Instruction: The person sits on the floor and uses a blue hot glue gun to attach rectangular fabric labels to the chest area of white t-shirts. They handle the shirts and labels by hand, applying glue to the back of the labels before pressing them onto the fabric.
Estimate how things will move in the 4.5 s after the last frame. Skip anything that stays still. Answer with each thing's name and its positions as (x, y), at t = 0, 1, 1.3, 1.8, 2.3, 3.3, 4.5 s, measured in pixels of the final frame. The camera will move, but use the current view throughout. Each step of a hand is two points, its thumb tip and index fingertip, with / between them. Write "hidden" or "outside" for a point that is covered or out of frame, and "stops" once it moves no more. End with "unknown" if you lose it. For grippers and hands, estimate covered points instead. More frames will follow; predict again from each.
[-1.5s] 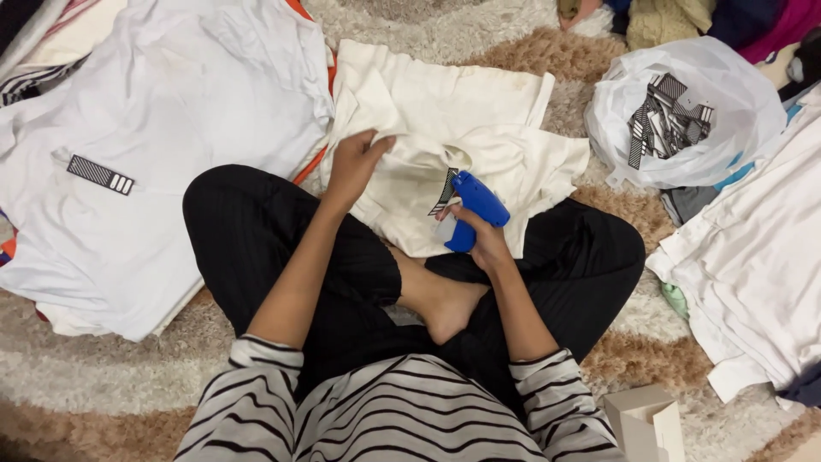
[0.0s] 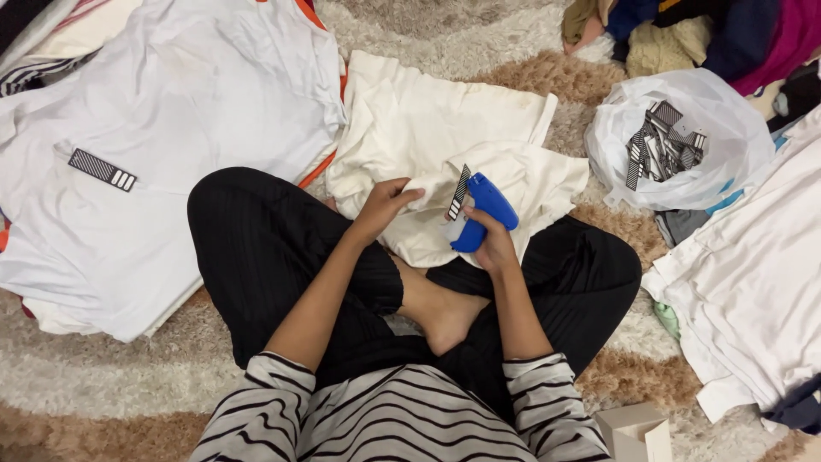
blue tagging gun: (485, 209) (464, 220) (464, 220) (465, 220) (464, 220) (464, 222) (476, 211)
black-and-white striped tag: (458, 194) (430, 217) (431, 218) (432, 217) (430, 216) (430, 219) (451, 194)
left hand: (418, 195)/(421, 193) (416, 195)/(417, 191) (415, 195)/(413, 193) (419, 197)/(415, 194) (417, 199)/(415, 197) (416, 193)/(419, 183) (435, 220)/(417, 214)
right hand: (461, 207)/(467, 195) (450, 226)/(451, 209) (452, 226)/(451, 209) (449, 224)/(450, 207) (451, 225)/(450, 208) (448, 226)/(448, 209) (458, 200)/(463, 200)

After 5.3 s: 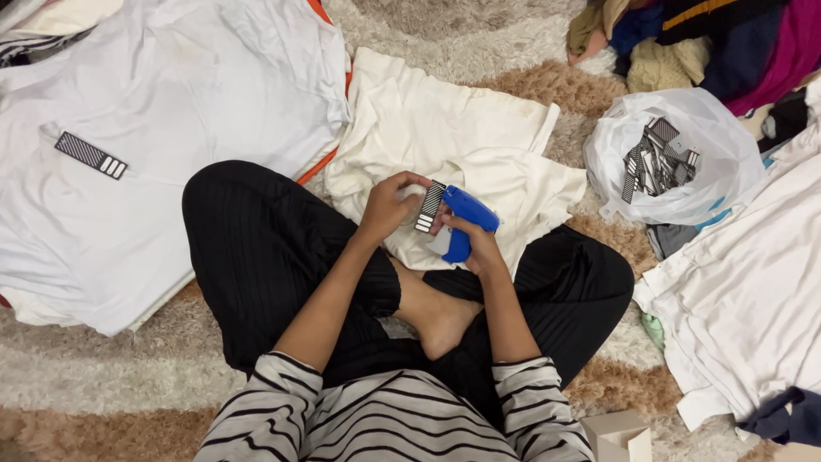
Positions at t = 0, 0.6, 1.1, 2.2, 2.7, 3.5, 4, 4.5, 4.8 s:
left hand: (421, 198)/(429, 185) (428, 195)/(430, 174) (425, 193)/(426, 169) (426, 195)/(428, 172) (427, 192)/(429, 175) (422, 200)/(403, 197) (417, 199)/(398, 202) (425, 190)/(415, 187) (419, 190)/(420, 190)
right hand: (437, 214)/(448, 205) (442, 223)/(450, 210) (445, 229)/(452, 214) (444, 232)/(449, 216) (447, 231)/(451, 217) (435, 229)/(440, 218) (434, 229)/(440, 217) (427, 218)/(439, 212) (424, 220)/(436, 213)

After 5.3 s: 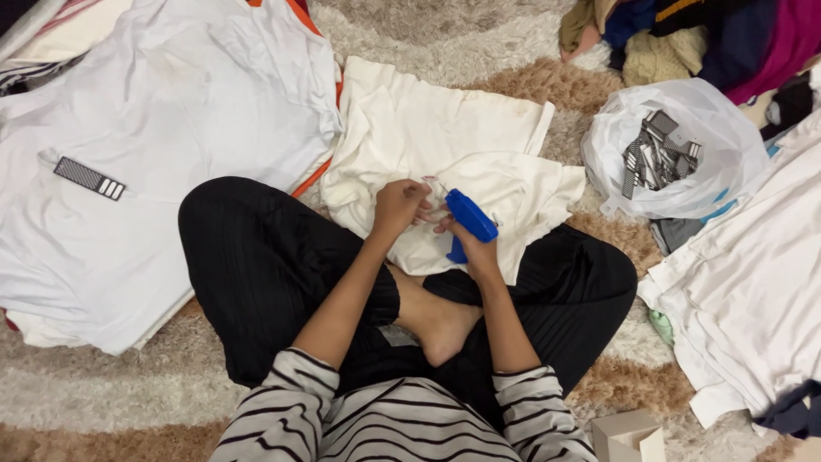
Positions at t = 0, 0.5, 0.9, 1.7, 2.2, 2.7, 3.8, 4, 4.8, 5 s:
blue tagging gun: (468, 219) (455, 220) (460, 220) (458, 229) (457, 227) (457, 227) (440, 222) (443, 217) stops
black-and-white striped tag: (424, 214) (433, 209) (439, 205) (432, 217) (432, 215) (431, 217) (426, 214) hidden hidden hidden
left hand: (427, 191)/(428, 193) (427, 184)/(434, 202) (418, 174)/(420, 188) (418, 188)/(416, 193) (419, 190)/(416, 196) (419, 191)/(416, 197) (424, 194)/(418, 205) stops
right hand: (443, 218)/(446, 208) (433, 226)/(451, 192) (437, 224)/(446, 200) (433, 237)/(439, 219) (436, 233)/(440, 211) (435, 232)/(438, 214) (428, 229)/(440, 219) (423, 224)/(439, 216) stops

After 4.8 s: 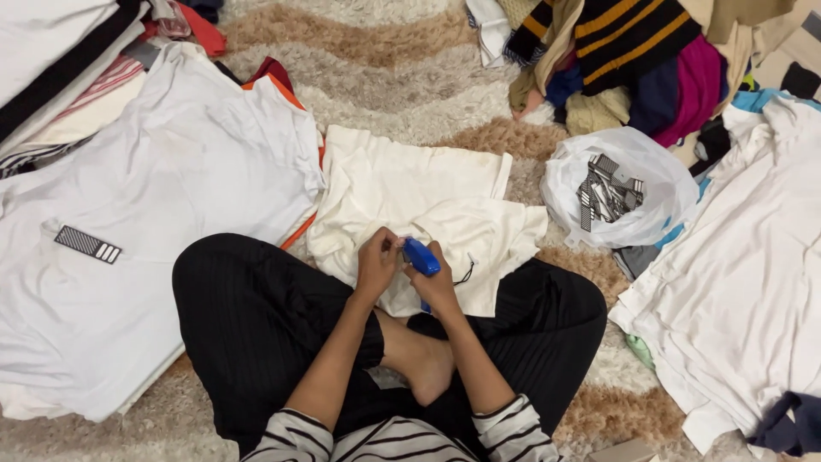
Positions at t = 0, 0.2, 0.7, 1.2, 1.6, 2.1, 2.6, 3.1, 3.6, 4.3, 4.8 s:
blue tagging gun: (421, 257) (420, 256) (421, 257) (419, 259) (422, 261) (423, 261) (426, 262) (425, 261) (423, 263) (414, 263) (426, 275)
left hand: (403, 238)/(399, 247) (399, 238)/(394, 247) (393, 233)/(392, 243) (392, 236)/(393, 234) (397, 240)/(397, 237) (405, 241)/(402, 240) (405, 241)/(403, 241) (398, 240)/(404, 240) (406, 243)/(401, 243) (396, 239)/(392, 239) (384, 230)/(382, 229)
right hand: (404, 263)/(418, 260) (401, 263)/(414, 259) (393, 258)/(408, 239) (397, 261)/(404, 251) (399, 259)/(407, 251) (401, 263)/(402, 264) (398, 261)/(399, 266) (403, 263)/(404, 274) (406, 268)/(407, 275) (399, 269)/(404, 264) (404, 268)/(426, 249)

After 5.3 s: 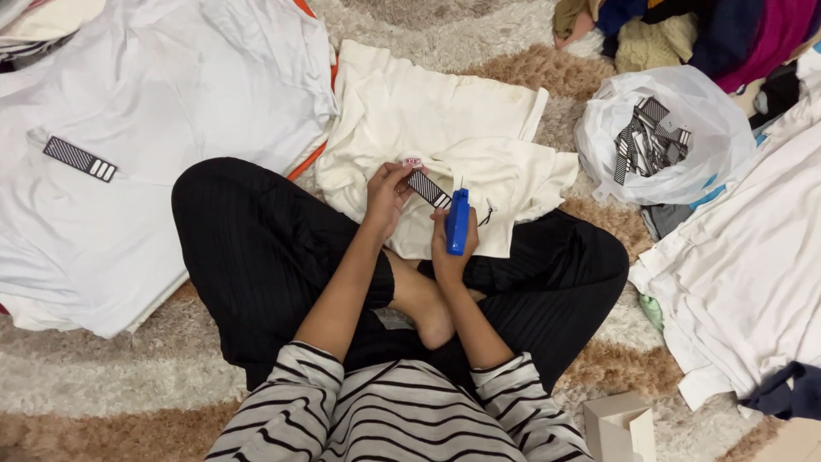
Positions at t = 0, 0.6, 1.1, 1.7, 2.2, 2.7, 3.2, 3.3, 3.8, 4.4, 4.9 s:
blue tagging gun: (458, 222) (458, 226) (574, 161) (602, 175) (611, 197) stops
black-and-white striped tag: (428, 189) (418, 181) (413, 179) (416, 178) (420, 180) (424, 179) (424, 179) (424, 179) (422, 184) hidden hidden
left hand: (411, 164)/(405, 167) (402, 159)/(393, 163) (397, 154)/(394, 158) (401, 154)/(396, 157) (408, 155)/(402, 157) (365, 156)/(361, 157) (390, 167)/(380, 166) (406, 169)/(384, 161) (385, 171)/(376, 181) (347, 150)/(318, 130) (371, 163)/(379, 120)
right hand: (439, 205)/(444, 214) (437, 216)/(452, 205) (560, 185)/(593, 161) (605, 193)/(619, 182) (556, 184)/(557, 175) (488, 203)/(499, 213) (509, 204)/(534, 182) (505, 200)/(536, 179) (534, 163)/(542, 157) (531, 166)/(558, 152) (494, 182)/(492, 171)

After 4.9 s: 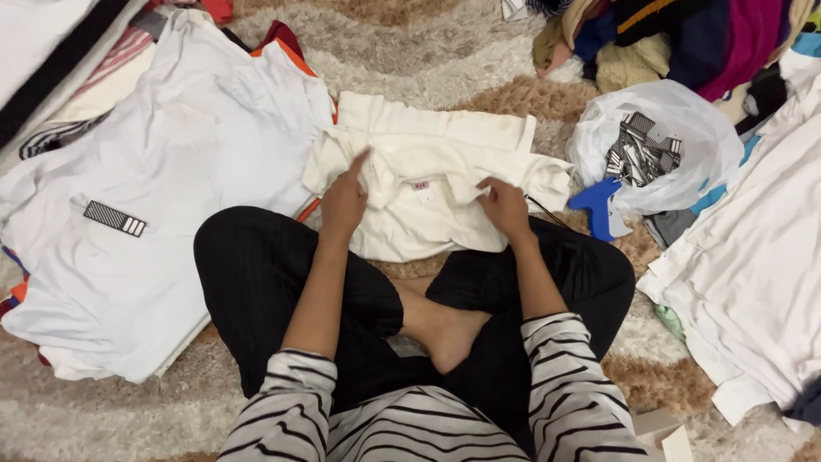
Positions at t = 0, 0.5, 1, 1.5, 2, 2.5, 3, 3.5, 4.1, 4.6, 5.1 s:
cream t-shirt: (431, 175) (437, 169) (431, 170) (440, 171) (440, 176) (434, 171) (430, 194) (359, 291) (170, 282) (138, 196) (52, 176)
black-and-white striped tag: hidden (424, 106) (424, 106) (424, 106) (426, 115) (421, 108) (429, 151) hidden hidden hidden (127, 272)
left hand: (362, 194)/(365, 154) (384, 182)/(372, 136) (356, 204)/(325, 192) (350, 209)/(334, 185) (326, 181)/(335, 185) (344, 185)/(338, 200) (284, 218)/(298, 215) (129, 365)/(155, 327) outside outside outside
right hand: (482, 201)/(480, 191) (482, 196)/(500, 161) (503, 196)/(526, 202) (510, 202)/(517, 203) (528, 199)/(514, 198) (509, 194)/(496, 192) (574, 194)/(572, 186) (565, 179)/(548, 189) (312, 35)/(324, 84) outside outside

